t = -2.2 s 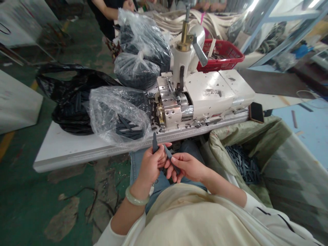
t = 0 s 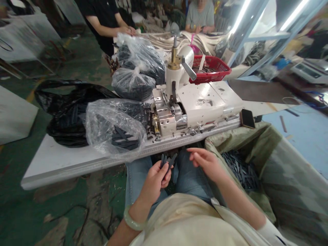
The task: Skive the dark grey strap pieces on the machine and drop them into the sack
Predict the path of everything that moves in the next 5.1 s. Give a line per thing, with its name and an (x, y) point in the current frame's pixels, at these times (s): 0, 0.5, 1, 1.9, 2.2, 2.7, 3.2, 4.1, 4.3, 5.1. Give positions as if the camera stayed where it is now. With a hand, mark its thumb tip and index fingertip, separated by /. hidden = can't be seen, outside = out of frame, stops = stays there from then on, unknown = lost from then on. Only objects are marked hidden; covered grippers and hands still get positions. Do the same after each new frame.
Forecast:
dark grey strap piece: (172, 162) (169, 165) (172, 130) hidden hidden hidden hidden hidden hidden hidden
dark grey strap piece: hidden hidden hidden hidden (169, 168) (166, 172) (171, 164) (168, 150) (174, 121) hidden
dark grey strap piece: (163, 163) (152, 171) (156, 170) (156, 169) (164, 166) (151, 184) (152, 175) (156, 169) (153, 167) (154, 171)
left hand: (169, 164)/(170, 168) (162, 171)/(161, 173) (166, 171)/(167, 176) (153, 163)/(165, 163) (170, 166)/(173, 168) (158, 174)/(165, 177) (167, 177)/(162, 181) (167, 173)/(169, 176) (163, 170)/(166, 174) (143, 160)/(166, 164)
right hand: (196, 154)/(191, 151) (176, 150)/(173, 156) (171, 134)/(171, 143) (246, 147)/(239, 151) (214, 157)/(211, 154) (171, 153)/(168, 156) (174, 166)/(171, 154) (169, 144)/(167, 151) (172, 119)/(174, 128) (242, 148)/(240, 150)

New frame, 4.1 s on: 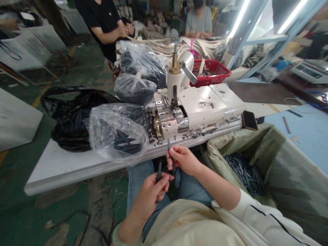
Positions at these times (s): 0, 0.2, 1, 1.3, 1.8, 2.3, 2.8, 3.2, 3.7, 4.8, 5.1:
dark grey strap piece: (171, 153) (175, 124) hidden hidden hidden hidden hidden hidden hidden hidden hidden
dark grey strap piece: (159, 173) (156, 171) (157, 175) (172, 178) (168, 181) (176, 174) (176, 171) stops
left hand: (170, 176)/(172, 180) (166, 174)/(169, 178) (146, 163)/(168, 168) (159, 161)/(184, 169) (166, 189)/(171, 188) (168, 188)/(173, 184) (171, 185)/(176, 184) (172, 186)/(175, 185) (172, 188)/(177, 184) (170, 187)/(176, 182) (172, 183)/(176, 182)
right hand: (171, 147)/(170, 154) (174, 122)/(176, 131) (246, 150)/(244, 152) (214, 161)/(208, 160) (177, 160)/(172, 169) (179, 173)/(175, 168) (177, 170)/(173, 166) (176, 169)/(171, 165) (176, 170)/(173, 169) (175, 165)/(170, 165) (176, 166)/(172, 165)

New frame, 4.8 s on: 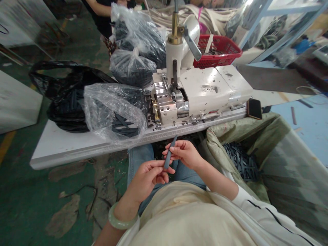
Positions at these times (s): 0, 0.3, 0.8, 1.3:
dark grey strap piece: (170, 153) (171, 153) (173, 150) (167, 141)
right hand: (170, 149)/(166, 148) (171, 150)/(167, 148) (174, 147)/(170, 147) (170, 138)/(165, 144)

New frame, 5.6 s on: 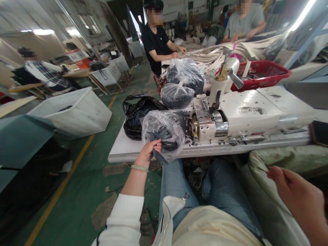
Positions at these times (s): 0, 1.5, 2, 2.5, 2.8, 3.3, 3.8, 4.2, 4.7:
dark grey strap piece: hidden (187, 150) (195, 150) (205, 144) (212, 131) (215, 122) (311, 165) hidden hidden
dark grey strap piece: hidden hidden hidden hidden hidden hidden hidden (169, 155) (177, 155)
right hand: (269, 171)/(267, 173) (188, 157)/(183, 152) (195, 160)/(190, 147) (205, 145)/(203, 152) (212, 132)/(208, 140) (214, 119)/(214, 125) (301, 164)/(300, 171) (173, 156)/(175, 161) (186, 156)/(185, 161)

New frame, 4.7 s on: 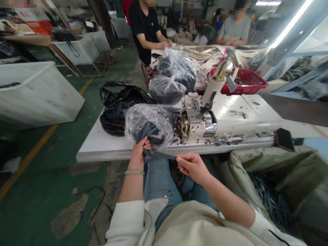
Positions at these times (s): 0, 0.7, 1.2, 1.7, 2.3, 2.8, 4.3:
dark grey strap piece: (167, 156) (185, 161) (187, 161) (192, 147) (206, 144) (209, 127) hidden
left hand: (149, 136)/(144, 141) (150, 137)/(146, 140) (148, 132)/(146, 134) (147, 128)/(150, 127) (146, 130)/(148, 130) unknown
right hand: (177, 158)/(175, 162) (191, 153)/(192, 156) (191, 153)/(194, 157) (193, 148)/(193, 151) (207, 150)/(207, 149) (210, 128)/(208, 135) (174, 149)/(167, 141)

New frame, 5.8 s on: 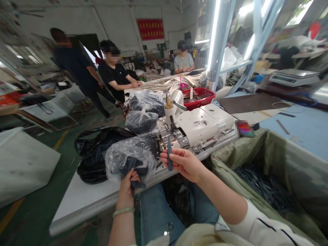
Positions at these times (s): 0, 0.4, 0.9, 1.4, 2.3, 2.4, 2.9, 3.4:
bunch of dark grey strap pieces: (133, 171) (134, 172) (134, 171) (134, 171) (133, 173) (132, 174) (137, 210) (143, 191)
dark grey strap piece: (170, 153) (178, 155) (187, 155) (178, 145) hidden hidden hidden hidden
dark grey strap piece: hidden hidden hidden hidden hidden hidden (145, 186) (160, 179)
left hand: (135, 168)/(131, 174) (135, 169)/(132, 174) (135, 169)/(133, 174) (135, 169)/(132, 174) (136, 168)/(132, 175) (134, 170)/(131, 179) (146, 196)/(142, 208) (150, 181)/(149, 187)
right hand: (169, 155)/(165, 152) (175, 153)/(174, 154) (182, 154)/(188, 155) (178, 144)/(180, 151) unknown

